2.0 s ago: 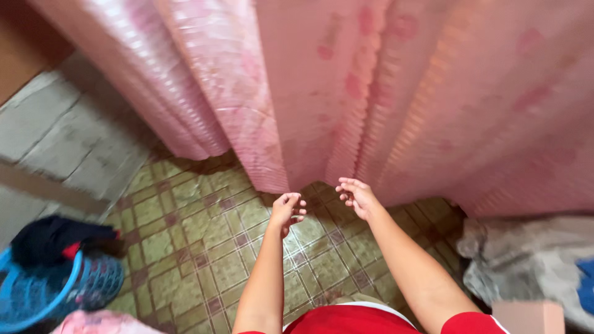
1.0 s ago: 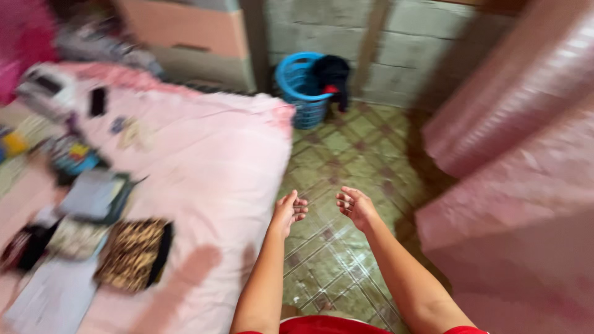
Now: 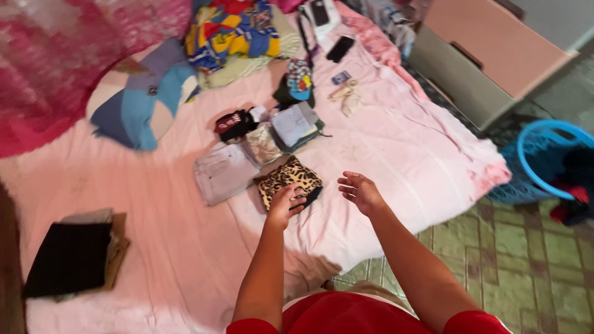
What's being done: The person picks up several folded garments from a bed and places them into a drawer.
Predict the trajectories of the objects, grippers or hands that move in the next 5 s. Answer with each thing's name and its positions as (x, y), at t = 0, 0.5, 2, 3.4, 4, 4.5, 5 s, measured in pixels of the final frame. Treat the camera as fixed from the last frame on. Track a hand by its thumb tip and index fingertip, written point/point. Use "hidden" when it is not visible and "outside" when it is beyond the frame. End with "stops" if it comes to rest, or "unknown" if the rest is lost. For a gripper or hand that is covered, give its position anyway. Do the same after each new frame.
leopard-print folded garment: (287, 182) (287, 182) (289, 186) (349, 126) (419, 101) (476, 125) (578, 211)
left hand: (291, 187)/(297, 186) (275, 192)/(278, 191) (287, 202)/(291, 209) (334, 145)/(329, 136) (391, 120)/(387, 102) (435, 130)/(442, 115) (524, 196)/(542, 185)
right hand: (350, 177)/(345, 174) (331, 162)/(327, 160) (308, 187)/(308, 189) (388, 122)/(366, 110) (468, 107)/(450, 88) (527, 155)/(516, 125) outside

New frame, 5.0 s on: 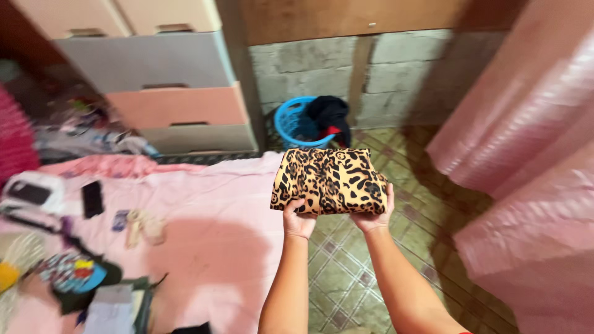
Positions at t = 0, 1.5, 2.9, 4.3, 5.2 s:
leopard-print folded garment: (329, 181) (484, 240) outside outside outside
left hand: (303, 202)/(303, 182) (451, 210)/(452, 210) outside outside outside
right hand: (390, 183)/(366, 173) (523, 264)/(524, 260) outside outside outside

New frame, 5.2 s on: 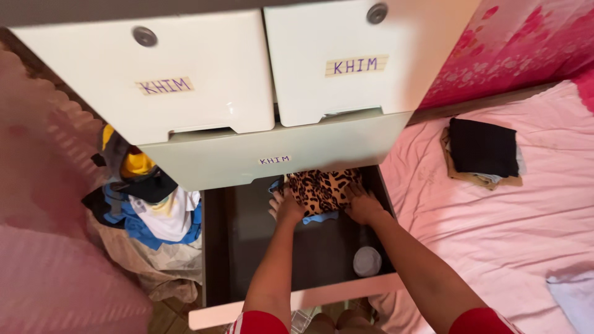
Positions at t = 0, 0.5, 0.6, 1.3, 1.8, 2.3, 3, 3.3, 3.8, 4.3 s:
left hand: (304, 205)/(286, 186) (315, 214)/(316, 205) (309, 216)/(311, 205) (238, 307)/(236, 303) outside outside unknown
right hand: (347, 209)/(347, 185) (355, 212)/(353, 201) (353, 208)/(352, 199) (260, 246)/(256, 246) outside outside outside unknown

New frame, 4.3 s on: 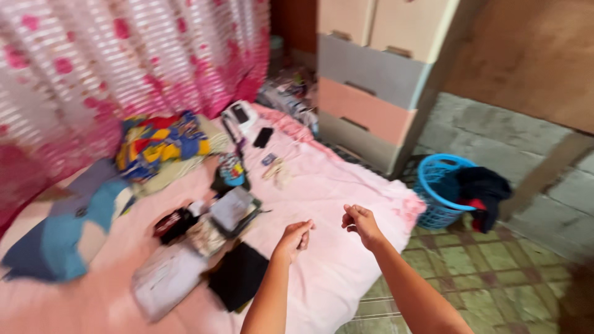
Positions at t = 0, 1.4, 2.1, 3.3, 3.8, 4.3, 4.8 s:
black folded shorts: (239, 276) (239, 276) (239, 276) (247, 277) (247, 280) (236, 263) (233, 259)
olive-brown folded garment: hidden (222, 247) (222, 247) (218, 259) (213, 260) (190, 240) (187, 228)
left hand: (310, 222)/(312, 230) (214, 264)/(212, 260) (212, 277)/(213, 278) (240, 288)/(221, 306) (235, 284)/(237, 288) (223, 269)/(223, 271) (220, 269)/(194, 271)
right hand: (346, 206)/(349, 218) (246, 209)/(246, 212) (242, 235)/(240, 233) (254, 261)/(265, 249) (252, 264)/(256, 270) (244, 251)/(246, 253) (243, 247)/(244, 245)

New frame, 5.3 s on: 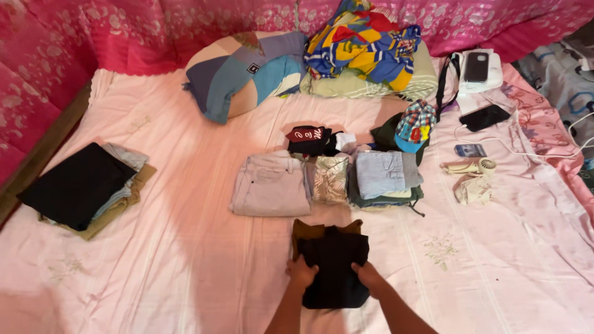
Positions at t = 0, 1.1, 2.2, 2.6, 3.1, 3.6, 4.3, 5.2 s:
black folded shorts: (334, 268) (374, 217) (562, 217) outside outside hidden hidden hidden
left hand: (319, 266)/(301, 252) (355, 209)/(364, 210) (536, 184)/(530, 181) outside outside unknown
right hand: (349, 260)/(348, 256) (403, 208)/(384, 204) outside/(586, 220) outside unknown

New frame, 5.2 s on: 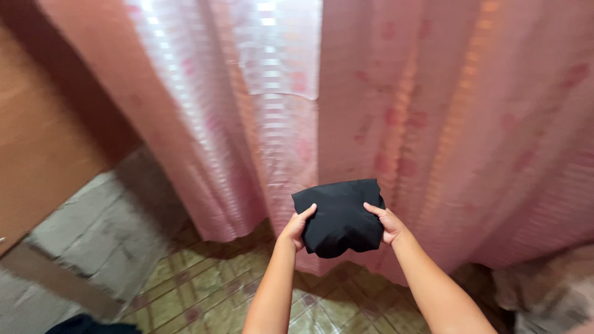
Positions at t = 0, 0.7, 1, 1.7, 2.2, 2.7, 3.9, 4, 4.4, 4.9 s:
black folded shorts: (339, 217) (505, 235) (564, 264) outside outside outside outside outside outside outside
left hand: (314, 204)/(319, 204) (482, 214)/(480, 218) (538, 233)/(516, 234) outside outside outside outside outside outside outside
right hand: (365, 203)/(357, 202) (551, 236)/(532, 231) outside outside outside outside outside outside outside outside

